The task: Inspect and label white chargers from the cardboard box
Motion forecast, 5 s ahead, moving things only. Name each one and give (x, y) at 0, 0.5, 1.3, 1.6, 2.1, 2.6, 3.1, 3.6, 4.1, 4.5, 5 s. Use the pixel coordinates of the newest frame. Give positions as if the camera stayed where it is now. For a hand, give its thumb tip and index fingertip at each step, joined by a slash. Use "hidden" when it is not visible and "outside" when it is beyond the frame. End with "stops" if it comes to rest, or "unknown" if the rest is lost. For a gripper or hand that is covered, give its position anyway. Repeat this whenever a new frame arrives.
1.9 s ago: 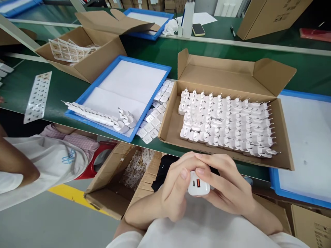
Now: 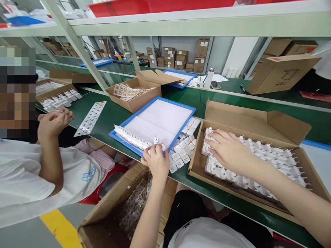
white USB charger: (160, 147) (162, 147) (243, 185) (233, 184) (245, 191) (248, 198) (248, 198) (248, 198) (245, 197) (245, 200) (243, 199)
left hand: (164, 149)/(163, 147) (169, 148)/(161, 150) (236, 193)/(240, 171) (227, 178)/(237, 170) (257, 201)/(253, 181) (258, 206)/(259, 186) (259, 205)/(263, 192) (261, 206)/(260, 191) (263, 203)/(259, 192) (263, 206)/(259, 193) (262, 208)/(257, 193)
right hand: (211, 146)/(206, 143) (245, 163)/(235, 154) (239, 188)/(247, 180) (249, 195)/(245, 178) (264, 203)/(261, 197) (270, 206)/(269, 206) (267, 208)/(268, 211) (268, 209)/(264, 211) (263, 209)/(262, 213) (262, 207)/(263, 214) (260, 211)/(263, 216)

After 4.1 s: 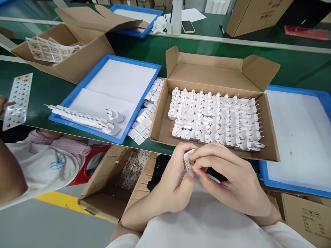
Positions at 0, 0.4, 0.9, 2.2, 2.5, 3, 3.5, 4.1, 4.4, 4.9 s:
white USB charger: (189, 160) (189, 163) (187, 162) hidden (127, 163) (137, 152) (133, 149) (127, 187) (117, 196) (109, 177)
clear plastic backing film: hidden hidden hidden hidden hidden hidden (183, 120) (173, 151) (151, 166) hidden
right hand: (199, 169)/(195, 175) (199, 168)/(196, 175) (199, 170)/(197, 177) (198, 134)/(194, 132) (184, 136)/(176, 129) (173, 144)/(164, 138) (181, 120)/(179, 111) (170, 132)/(164, 136) (162, 148)/(147, 156) (153, 156)/(140, 146)

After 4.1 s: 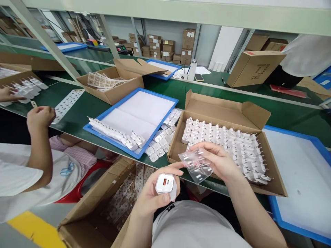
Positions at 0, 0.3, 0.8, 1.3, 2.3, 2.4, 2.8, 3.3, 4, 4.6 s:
white USB charger: (165, 185) (146, 199) (117, 192) (120, 192) (134, 192) (165, 184) (224, 172) (269, 191) (268, 217) (221, 187)
clear plastic backing film: (197, 165) (175, 177) hidden hidden hidden hidden hidden hidden hidden hidden
sheet of white square labels: hidden hidden hidden hidden (188, 176) (210, 181) (240, 171) (268, 176) (257, 185) (237, 168)
left hand: (170, 199)/(182, 174) (152, 212)/(163, 185) (122, 181)/(126, 179) (126, 176)/(128, 176) (149, 195)/(152, 176) (181, 201)/(182, 177) (245, 188)/(240, 172) (293, 215)/(287, 190) (279, 230)/(292, 204) (229, 195)/(239, 184)
right hand: (196, 148)/(188, 152) (184, 163)/(172, 168) (174, 170)/(164, 159) (188, 170)/(178, 161) (186, 171)/(191, 172) (218, 180)/(219, 177) (283, 153)/(255, 146) (295, 172)/(288, 162) (277, 194)/(273, 189) (259, 150)/(252, 160)

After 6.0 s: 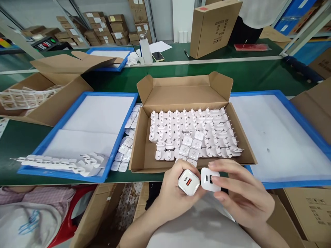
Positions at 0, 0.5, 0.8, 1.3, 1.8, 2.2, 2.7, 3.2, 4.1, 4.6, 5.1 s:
white USB charger: (189, 182) (186, 184) (188, 188) (191, 190) (192, 191) (193, 194) (191, 190) (191, 189) (187, 189) (189, 187) (188, 190)
white faceplate label with port cutouts: (210, 180) (201, 190) (198, 189) (194, 191) (194, 192) (194, 194) (192, 190) (191, 190) (187, 190) (189, 188) (188, 191)
left hand: (206, 188)/(197, 177) (201, 190)/(196, 174) (191, 208)/(203, 179) (179, 189)/(204, 180) (181, 192)/(206, 181) (183, 197)/(206, 182) (181, 195)/(205, 179) (179, 186)/(204, 186) (189, 183)/(196, 184) (194, 183)/(200, 182) (198, 197)/(199, 186)
right hand: (218, 188)/(213, 180) (213, 198)/(199, 193) (208, 200)/(195, 195) (202, 198)/(192, 198) (202, 195)/(192, 199) (202, 190)/(192, 202) (203, 192)/(192, 196) (195, 199)/(198, 171) (190, 196)/(189, 177) (193, 193)/(189, 175) (194, 195)/(188, 176)

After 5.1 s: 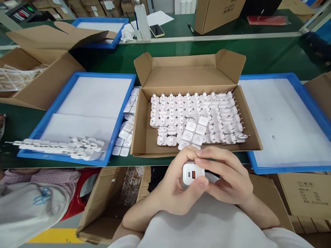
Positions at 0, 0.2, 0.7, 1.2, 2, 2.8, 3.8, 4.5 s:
white USB charger: (193, 174) (194, 173) (190, 172) (177, 171) (150, 129) stops
white USB charger: hidden hidden hidden (41, 170) (81, 154) (103, 151) (188, 154) (192, 161)
white faceplate label with port cutouts: (193, 174) (194, 174) (188, 173) (170, 175) hidden hidden hidden hidden
left hand: (206, 181)/(205, 170) (188, 170)/(204, 167) (187, 167)/(198, 169) (185, 190)/(172, 153) (97, 152)/(97, 146) (107, 157)/(99, 156) (186, 159)/(190, 141) (191, 170)/(198, 157)
right hand: (200, 178)/(195, 160) (197, 180)/(190, 167) (199, 173)/(193, 163) (180, 175)/(170, 161) (145, 138)/(145, 136) (181, 163)/(176, 135) (196, 161)/(194, 163) (199, 164)/(196, 173)

